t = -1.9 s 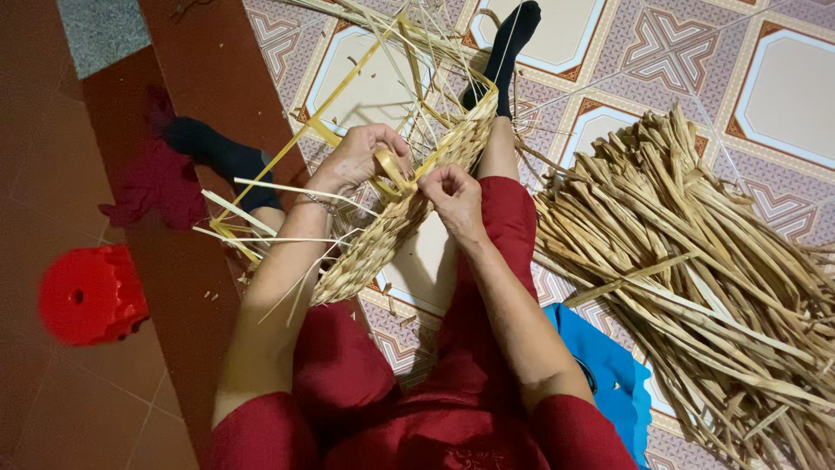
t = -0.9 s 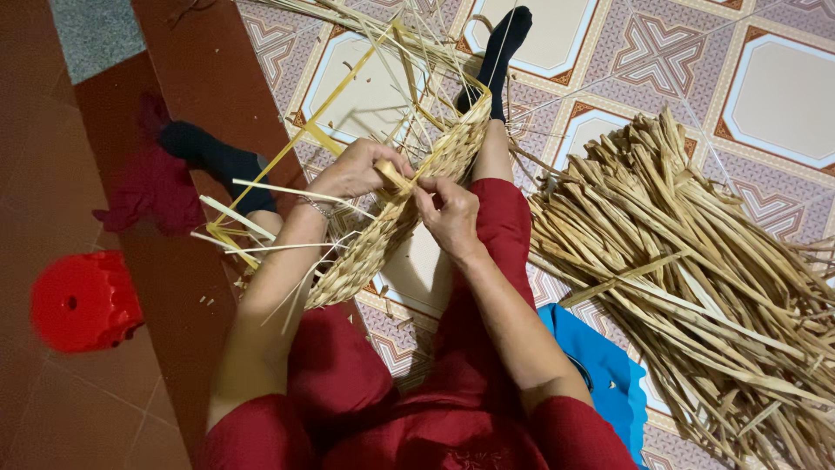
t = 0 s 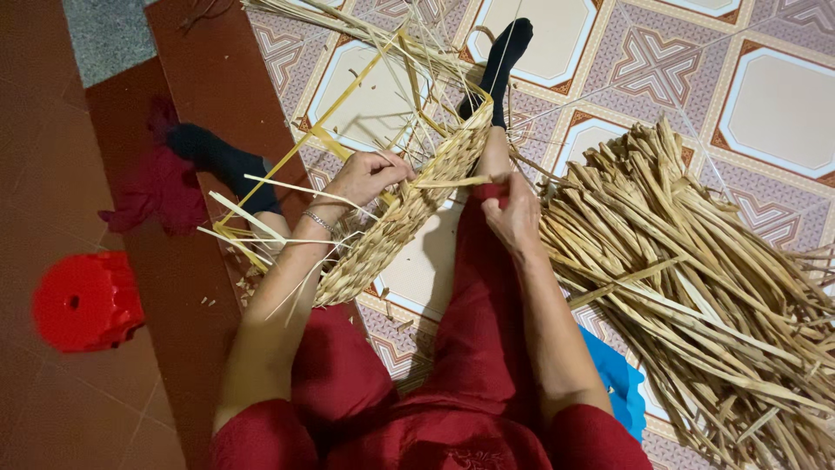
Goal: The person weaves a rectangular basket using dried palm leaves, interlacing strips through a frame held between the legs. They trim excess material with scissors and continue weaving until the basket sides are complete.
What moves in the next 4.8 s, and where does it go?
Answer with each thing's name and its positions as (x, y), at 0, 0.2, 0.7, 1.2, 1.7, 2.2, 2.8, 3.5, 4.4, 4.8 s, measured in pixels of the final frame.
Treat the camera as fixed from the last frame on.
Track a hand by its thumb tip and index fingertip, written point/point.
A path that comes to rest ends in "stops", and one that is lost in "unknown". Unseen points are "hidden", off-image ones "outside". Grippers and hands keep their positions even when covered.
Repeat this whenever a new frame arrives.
woven basket with yellow frame: (374, 180) (376, 181) (381, 174) (365, 179) (367, 172) (357, 198) (357, 200) (368, 204) (375, 200) (379, 201)
dried palm weaving strip: (453, 183) (442, 186) (445, 182) (455, 195) (455, 195) (455, 195) (455, 195) (414, 246) (402, 220) (406, 221)
left hand: (407, 173)/(412, 176) (413, 193)/(415, 182) (406, 171)/(410, 179) (319, 165)/(320, 144) (301, 304)/(294, 289) (250, 284)/(255, 273) (347, 284)/(339, 264) (391, 227)/(386, 204) (406, 216)/(408, 210) (408, 220)/(415, 214)
right hand: (491, 197)/(499, 180) (452, 195)/(459, 173) (458, 185)/(472, 188) (496, 172)/(498, 162) (477, 119)/(489, 90) (481, 180)/(491, 165) (433, 253)/(435, 234) (425, 267)/(434, 274) (422, 228)/(430, 232) (423, 231)/(431, 229)

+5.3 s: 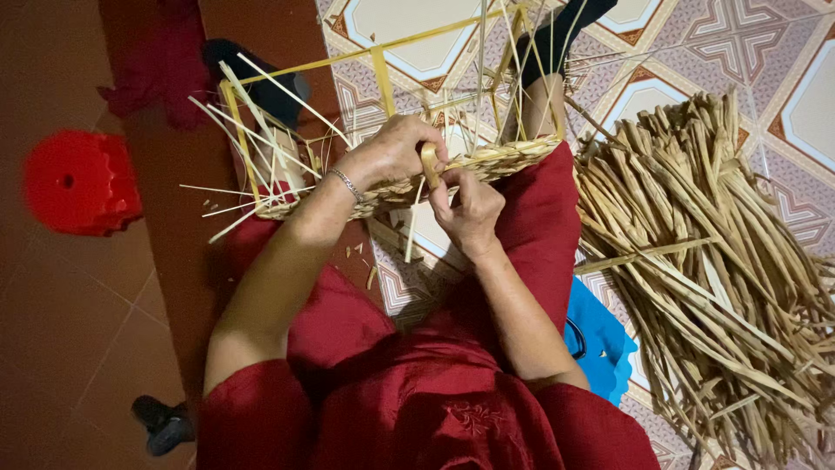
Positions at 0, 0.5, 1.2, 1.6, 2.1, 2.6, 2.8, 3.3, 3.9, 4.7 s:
woven basket with yellow frame: (402, 137) (395, 143) (389, 146) (393, 149) (394, 153) (393, 152) (389, 151) stops
dried palm weaving strip: (429, 163) (454, 197) (452, 204) (464, 215) (446, 214) (444, 172) (445, 165) (459, 170) (455, 173) (497, 198)
left hand: (433, 167)/(440, 160) (416, 187)/(437, 156) (432, 184)/(427, 178) (418, 182)/(439, 150) (431, 179)/(427, 134) (437, 158)/(445, 153) (445, 166)/(452, 153) (451, 176)/(453, 164) (448, 177)/(454, 168) (451, 186)/(448, 180)
right hand: (440, 177)/(449, 179) (471, 215)/(477, 208) (463, 208)/(465, 202) (471, 217)/(471, 220) (447, 220)/(450, 225) (472, 182)/(465, 189) (459, 189)/(466, 189) (455, 183)/(464, 190) (455, 189)/(461, 193) (487, 203)/(499, 185)

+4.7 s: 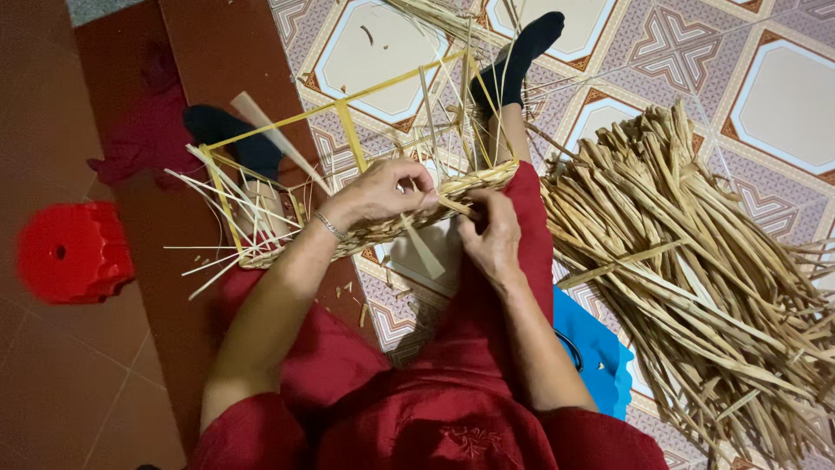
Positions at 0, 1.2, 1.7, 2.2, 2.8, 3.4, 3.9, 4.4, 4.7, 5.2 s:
dried palm weaving strip: (454, 205) (437, 196) (430, 183) (418, 183) (424, 185) (429, 192) (443, 205) (446, 203) (433, 194) (422, 169)
left hand: (430, 202)/(426, 197) (412, 183)/(418, 183) (416, 192)/(402, 169) (416, 176)/(424, 169) (427, 186)/(428, 177) (419, 191)/(431, 172) (424, 210)/(429, 191) (425, 203)/(428, 197) (418, 192)/(430, 183) (426, 176)/(422, 153)
right hand: (465, 215)/(475, 197) (464, 204)/(439, 197) (440, 202)/(449, 189) (441, 207)/(448, 201) (436, 198)/(446, 199) (453, 208)/(457, 210) (451, 215)/(456, 208) (461, 211)/(459, 213) (442, 197)/(438, 197) (462, 197)/(464, 195)

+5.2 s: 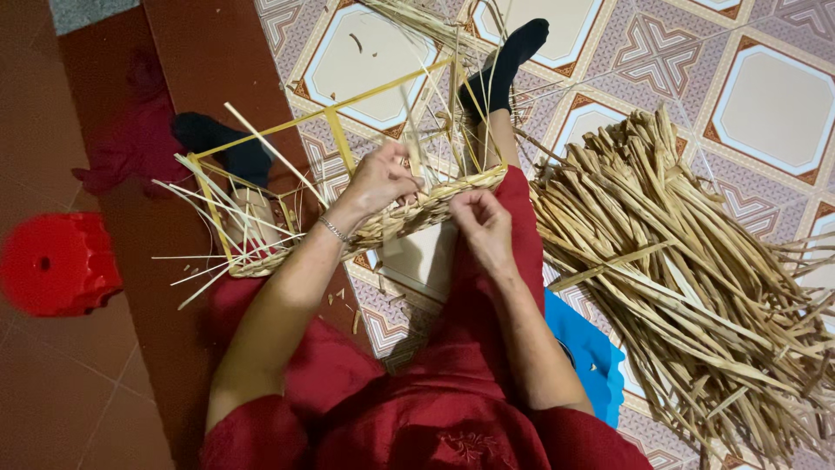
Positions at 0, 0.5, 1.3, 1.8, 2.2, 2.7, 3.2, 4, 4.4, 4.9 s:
dried palm weaving strip: (415, 176) (423, 183) (431, 191) (432, 196) (457, 201) (445, 194) (426, 168) (441, 192) (438, 193) (451, 198)
left hand: (419, 183)/(415, 160) (410, 170)/(419, 169) (434, 190)/(436, 185) (420, 201)/(436, 188) (427, 185)/(417, 196) (423, 182)/(433, 186) (426, 181)/(425, 158) (429, 190)/(440, 188) (431, 191)/(430, 185) (434, 193)/(433, 192)
right hand: (455, 203)/(457, 201) (441, 203)/(449, 208) (441, 201)/(450, 201) (444, 205)/(453, 206) (463, 213)/(468, 217) (460, 196)/(456, 209) (454, 198)/(457, 200) (444, 200)/(455, 203) (443, 203)/(454, 200) (457, 204)/(461, 207)

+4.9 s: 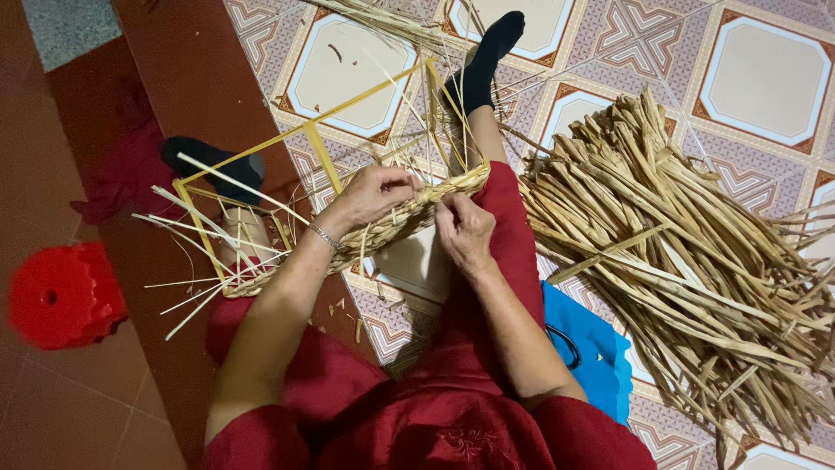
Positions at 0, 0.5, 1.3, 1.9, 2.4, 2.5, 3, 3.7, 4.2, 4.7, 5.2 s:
left hand: (416, 193)/(417, 192) (418, 200)/(424, 188) (418, 196)/(422, 188) (426, 188)/(424, 182) (429, 186)/(429, 182) (431, 187)/(429, 182) (431, 205)/(429, 199) (426, 184)/(421, 187) (294, 289)/(299, 281) (230, 282)/(221, 288) (235, 281)/(227, 288)
right hand: (440, 202)/(445, 204) (436, 199)/(437, 196) (431, 200)/(436, 199) (446, 199)/(456, 200) (441, 195)/(455, 201) (441, 195)/(455, 200) (438, 206)/(451, 198) (431, 206)/(435, 204) (482, 179)/(487, 157) (479, 165)/(479, 167) (474, 159)/(480, 144)

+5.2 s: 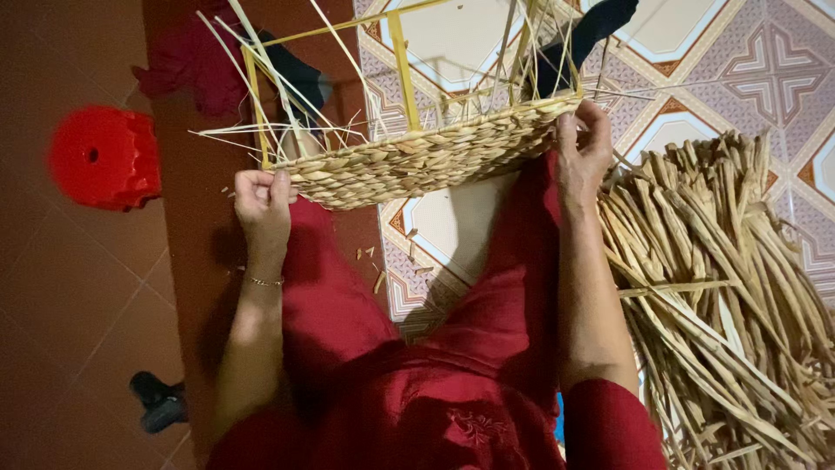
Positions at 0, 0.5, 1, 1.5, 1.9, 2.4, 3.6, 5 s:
woven basket with yellow frame: (420, 115) (388, 109) (387, 122) (387, 131) (388, 139) (416, 137) stops
short dried palm strip: (676, 287) (676, 287) (676, 287) (676, 287) (676, 287) (648, 258) (525, 240) (503, 252)
left hand: (281, 172)/(271, 177) (261, 181)/(245, 171) (249, 196)/(243, 193) (243, 211)/(237, 204) (263, 228)/(243, 210) (353, 243)/(337, 223) (502, 259)/(505, 257) (464, 238)/(465, 239)
right hand: (565, 113)/(574, 100) (641, 210)/(641, 205) (576, 269)/(582, 263) (634, 277)/(646, 269) (639, 286)/(650, 286) (674, 258)/(669, 259) (528, 255)/(535, 233) (525, 273)/(536, 261)

